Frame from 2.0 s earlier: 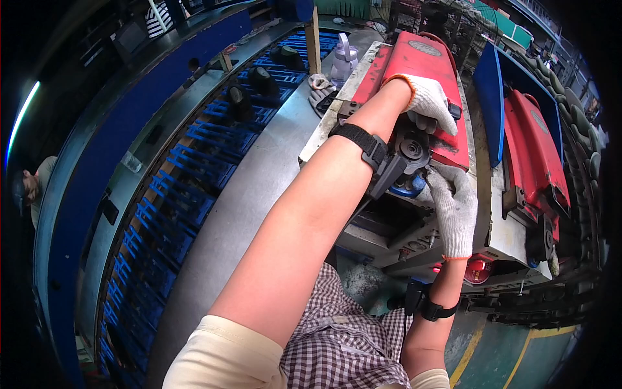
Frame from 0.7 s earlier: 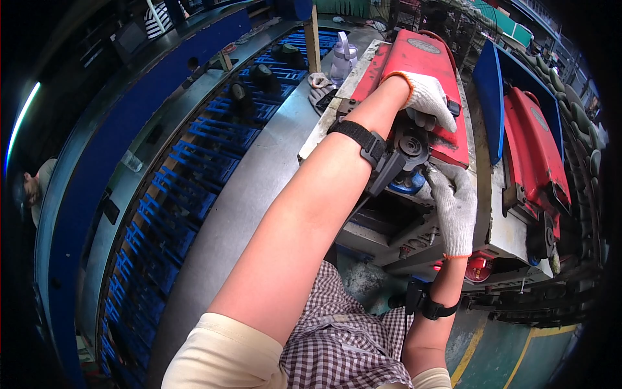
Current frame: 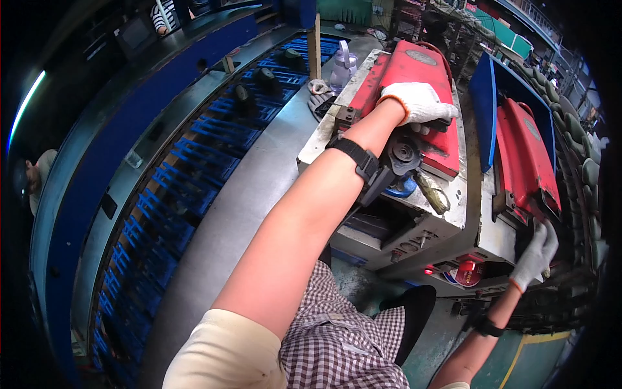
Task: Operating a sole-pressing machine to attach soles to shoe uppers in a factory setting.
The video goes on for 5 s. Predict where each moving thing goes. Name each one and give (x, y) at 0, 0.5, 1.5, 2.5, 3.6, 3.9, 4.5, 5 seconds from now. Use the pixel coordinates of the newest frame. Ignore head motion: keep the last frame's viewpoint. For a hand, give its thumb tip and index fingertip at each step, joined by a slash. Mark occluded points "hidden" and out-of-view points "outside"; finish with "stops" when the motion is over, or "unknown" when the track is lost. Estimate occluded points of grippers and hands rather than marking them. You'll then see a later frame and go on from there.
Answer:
red press lid with black handle: (418, 86) (423, 97) stops
red press lid with black handle: (526, 160) (526, 160) (572, 136) (543, 110) stops
tape-wrapped locking lever: (431, 193) hidden hidden hidden (438, 188) (439, 189) (443, 198) (438, 188)
tape-wrapped locking lever: (544, 267) (542, 265) (531, 270) stops
black shoe on green last: hidden hidden (524, 170) (406, 162) (224, 169) (234, 159) (235, 114) (236, 120)
left hand: (458, 115)/(435, 127) (526, 188)/(526, 171) (584, 114)/(584, 94) (389, 225)/(399, 183) (202, 182)/(250, 165) (232, 166)/(239, 163) (243, 126)/(220, 123) (327, 164)/(325, 132)
right hand: (544, 226)/(548, 222) (546, 267)/(547, 265) (521, 183)/(534, 171) (450, 218)/(438, 182) (450, 196)/(453, 181) (450, 197)/(455, 184) (454, 207)/(461, 196) (449, 197)/(454, 187)

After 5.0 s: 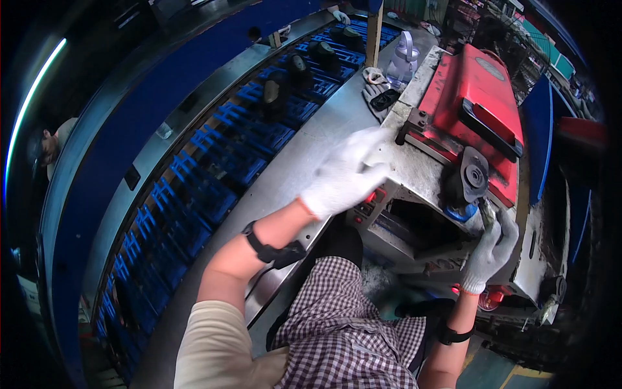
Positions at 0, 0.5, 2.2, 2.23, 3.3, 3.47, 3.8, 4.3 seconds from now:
red press lid with black handle: (581, 141) (581, 141) (581, 141) (581, 141) (581, 141) (581, 141) (583, 151) (585, 164)
tape-wrapped locking lever: (488, 212) (481, 205) (493, 202) (493, 202) (500, 229) stops
black shoe on green last: hidden hidden (162, 229) (164, 228) (576, 233) (571, 211) (561, 209) (574, 224)
left hand: (386, 169)/(386, 131) (495, 153)/(487, 136) (165, 248)/(158, 237) (168, 253)/(161, 241) (597, 206)/(593, 140) unknown
right hand: (497, 224)/(503, 214) (475, 208)/(488, 196) (491, 202)/(491, 200) (490, 201)/(491, 198) (585, 241)/(583, 224) (577, 207)/(580, 197) (556, 212)/(563, 202) (572, 259)/(575, 248)

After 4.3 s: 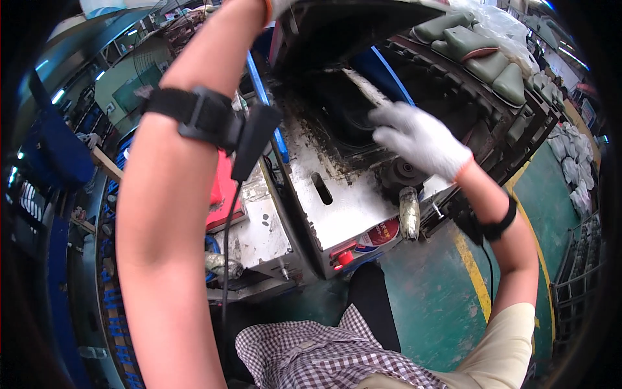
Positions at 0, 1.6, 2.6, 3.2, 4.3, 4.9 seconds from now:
red press lid with black handle: (224, 190) (224, 190) (147, 173) stops
red press lid with black handle: (350, 27) (342, 83) stops
tape-wrapped locking lever: (224, 265) (224, 265) (224, 230) stops
left hand: outside (189, 195)/(182, 163) (203, 209)/(189, 203) stops
right hand: (381, 136)/(379, 117) outside (204, 255)/(217, 235) stops

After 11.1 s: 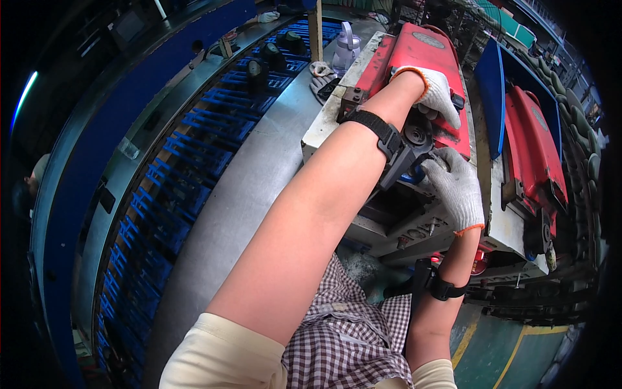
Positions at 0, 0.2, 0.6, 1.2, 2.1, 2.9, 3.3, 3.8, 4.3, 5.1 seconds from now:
red press lid with black handle: (428, 68) (427, 68) (427, 68) (427, 67) (427, 67) (432, 71) (448, 50) (467, 29) (445, 22) (445, 22)
tape-wrapped locking lever: (440, 162) (440, 162) (440, 162) (440, 162) (441, 162) (368, 166) (378, 165) stops
black shoe on green last: hidden hidden hidden hidden hidden hidden hidden (421, 75) (423, 89) (223, 120)
left hand: (456, 131)/(435, 117) (456, 131)/(435, 117) (456, 131)/(434, 116) (455, 131)/(433, 116) (455, 131)/(434, 116) (448, 117)/(433, 103) (471, 31)/(468, 14) (474, 1)/outside (333, 70)/(340, 68) (232, 110)/(227, 113)
right hand: (426, 164)/(434, 160) (426, 163)/(434, 160) (426, 163)/(434, 161) (426, 164)/(434, 161) (426, 163)/(434, 162) (357, 182)/(388, 138) (440, 124)/(442, 111) (398, 91)/(423, 72) (471, 101)/(439, 91) (452, 175)/(460, 160)

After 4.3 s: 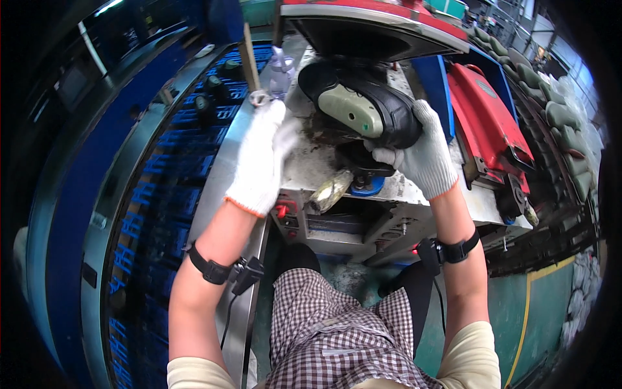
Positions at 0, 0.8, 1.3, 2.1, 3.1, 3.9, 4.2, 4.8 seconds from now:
red press lid with black handle: (374, 24) (374, 24) (374, 24) (374, 24) (374, 24) (374, 24) (389, 24) (373, 79)
black shoe on green last: (360, 105) (176, 171) (167, 167) stops
black shoe on green last: hidden (123, 293) (123, 293) (128, 291) (281, 161) (355, 84) (362, 83) hidden
left hand: (269, 106)/(276, 100) (185, 158)/(181, 162) (158, 196)/(144, 197) (120, 291)/(122, 282) (252, 202)/(251, 150) (279, 58)/(250, 9) outside (407, 59)/(395, 66)
right hand: (413, 99)/(379, 97) (410, 173)/(415, 157) (410, 173)/(416, 156) (398, 173)/(401, 159) (320, 193)/(307, 143) (330, 94)/(354, 80) (337, 90)/(360, 77) (343, 212)/(322, 205)

